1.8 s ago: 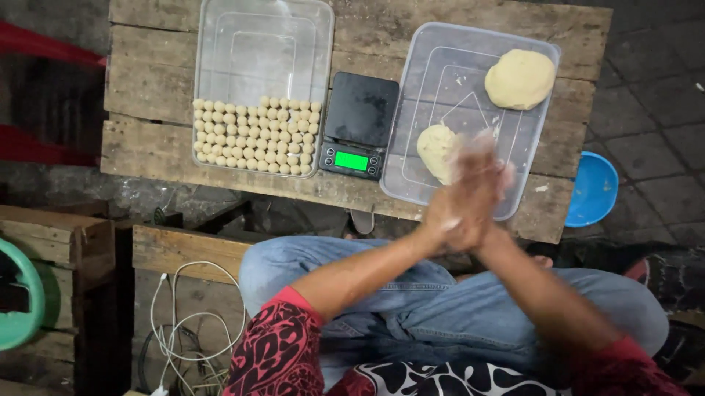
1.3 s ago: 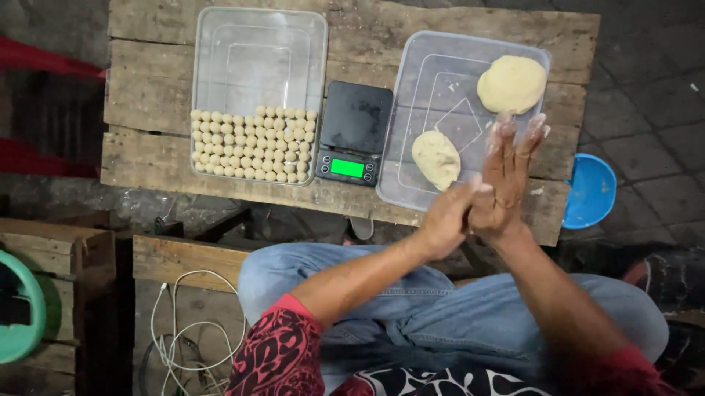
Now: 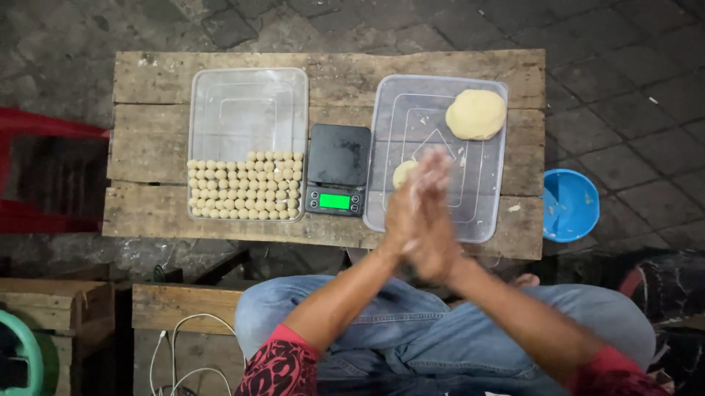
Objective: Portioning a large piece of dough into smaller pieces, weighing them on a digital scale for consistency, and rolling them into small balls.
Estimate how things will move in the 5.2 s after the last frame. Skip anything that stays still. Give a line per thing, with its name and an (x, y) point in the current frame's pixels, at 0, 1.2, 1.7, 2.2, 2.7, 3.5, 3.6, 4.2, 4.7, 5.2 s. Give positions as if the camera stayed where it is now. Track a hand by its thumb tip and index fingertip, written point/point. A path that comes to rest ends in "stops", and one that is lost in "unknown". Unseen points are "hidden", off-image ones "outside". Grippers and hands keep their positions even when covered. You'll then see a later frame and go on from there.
small dough ball: hidden hidden hidden hidden (364, 175) (301, 155) (294, 153) (256, 141) stops
left hand: (436, 203)/(442, 169) (419, 181)/(441, 164) (425, 207)/(440, 196) (424, 208)/(442, 218) (375, 181)/(378, 171) (235, 163)/(241, 142) (233, 164)/(244, 146) (302, 182)/(302, 192) (415, 283)/(407, 281) outside
right hand: (407, 241)/(411, 187) (404, 251)/(407, 192) (411, 236)/(406, 186) (421, 226)/(413, 176) (449, 178)/(454, 139) (432, 182)/(437, 155) (434, 180)/(440, 153) (460, 173)/(467, 170) (472, 183)/(471, 181) (476, 173)/(480, 165)

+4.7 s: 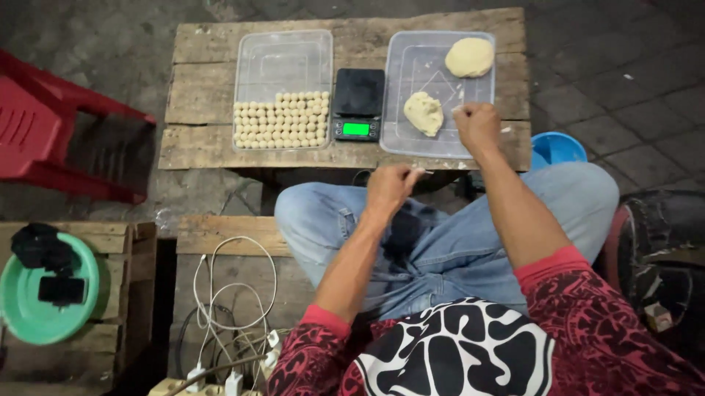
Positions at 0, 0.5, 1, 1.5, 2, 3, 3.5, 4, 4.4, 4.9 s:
small piece of dough: hidden hidden hidden hidden (434, 109) (423, 76) (425, 75) (418, 75) (415, 76) (368, 84)
left hand: (418, 172)/(412, 177) (517, 106)/(536, 185) (419, 97)/(419, 66) (434, 118)/(432, 86) (428, 101)/(431, 89) (426, 82)/(420, 76) (419, 85)/(414, 81) (428, 86)/(417, 73) (417, 83)/(414, 73) (367, 90)/(363, 82)
right hand: (458, 113)/(458, 113) (459, 92)/(462, 89) (437, 117)/(444, 98) (430, 111)/(436, 104) (434, 110)/(436, 105) (444, 70)/(429, 82) (438, 74)/(443, 55) (438, 88)/(447, 61) (441, 83)/(446, 47) (442, 79)/(446, 54)

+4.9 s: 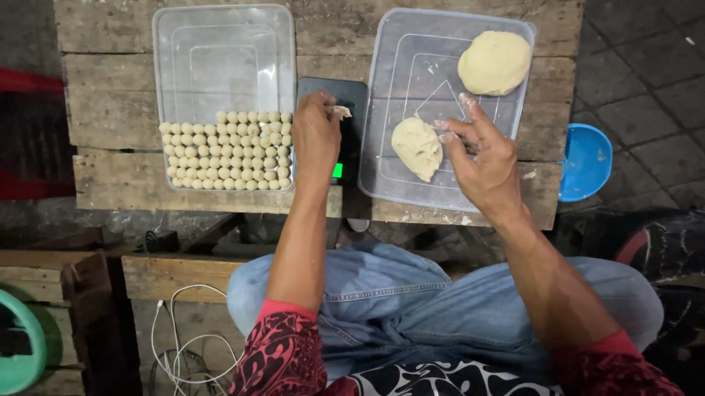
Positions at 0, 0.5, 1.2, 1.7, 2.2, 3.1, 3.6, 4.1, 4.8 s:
small piece of dough: (342, 111) (337, 113) (335, 114) (412, 129) (427, 134) (431, 132) (432, 135) hidden hidden
left hand: (342, 115)/(336, 103) (304, 94)/(299, 83) (337, 122)/(326, 102) (404, 137)/(402, 124) (426, 145)/(422, 125) (437, 137)/(434, 125) (421, 133)/(424, 130) (422, 123)/(437, 113) (450, 165)/(465, 155)
right hand: (454, 139)/(466, 96) (456, 135)/(466, 108) (438, 135)/(448, 129) (428, 138)/(431, 124) (435, 141)/(443, 128) (434, 139)/(446, 131) (443, 140)/(448, 130) (416, 154)/(425, 141) (439, 205)/(454, 137)

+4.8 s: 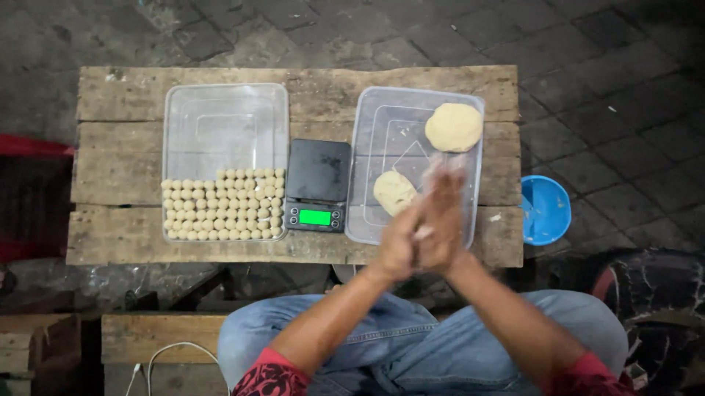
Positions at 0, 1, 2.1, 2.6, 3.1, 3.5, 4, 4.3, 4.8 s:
left hand: (425, 204)/(437, 196) (414, 214)/(435, 208) (383, 180)/(407, 150) (394, 223)/(409, 201) (402, 232)/(393, 188) (342, 225)/(357, 204) (410, 226)/(421, 213) (398, 209)/(418, 186) (417, 211)/(429, 189)
right hand: (417, 236)/(424, 177) (411, 244)/(412, 202) (373, 273)/(361, 219) (385, 263)/(378, 208) (382, 251)/(374, 196) (356, 262)/(355, 211) (399, 256)/(394, 198) (390, 255)/(384, 196) (407, 223)/(411, 174)

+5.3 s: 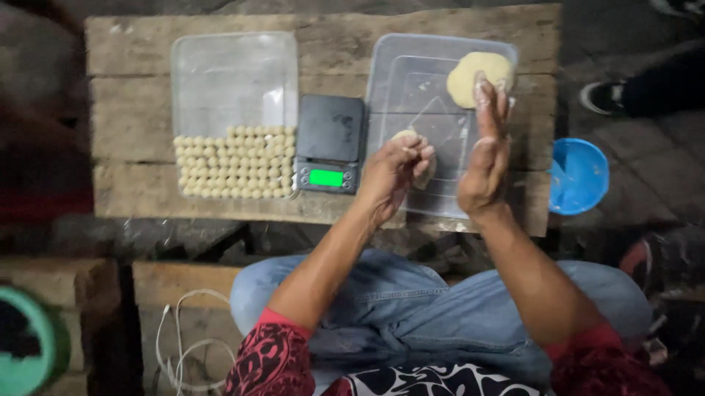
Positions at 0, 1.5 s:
left hand: (410, 149)/(416, 136) (373, 146)/(385, 129)
right hand: (485, 141)/(473, 85) (459, 136)/(454, 125)

